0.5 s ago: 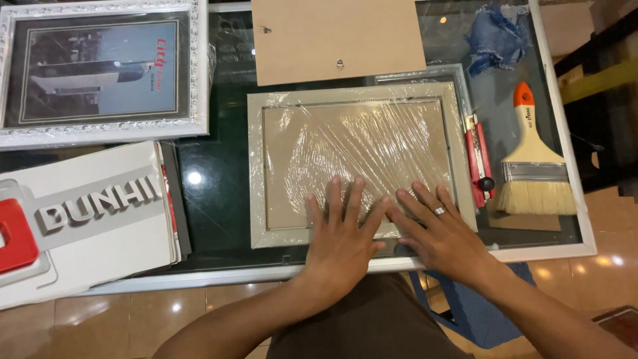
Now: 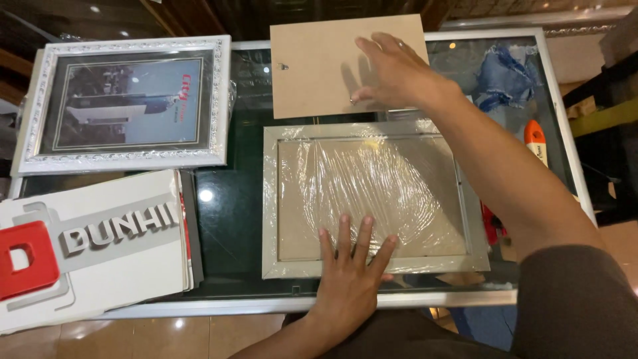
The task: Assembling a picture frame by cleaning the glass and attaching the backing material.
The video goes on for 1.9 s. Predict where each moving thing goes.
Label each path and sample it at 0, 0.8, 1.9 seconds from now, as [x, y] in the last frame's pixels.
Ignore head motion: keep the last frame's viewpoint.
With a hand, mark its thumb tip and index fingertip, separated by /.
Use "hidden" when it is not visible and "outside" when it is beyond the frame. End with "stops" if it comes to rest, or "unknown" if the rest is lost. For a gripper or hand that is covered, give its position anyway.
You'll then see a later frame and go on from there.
brown backing board: [349, 66] [361, 73] [384, 214]
left hand: [390, 276]/[393, 237] [390, 272]/[391, 236] [368, 282]/[368, 274]
right hand: [356, 101]/[361, 37] [378, 86]/[405, 67] [326, 303]/[293, 232]

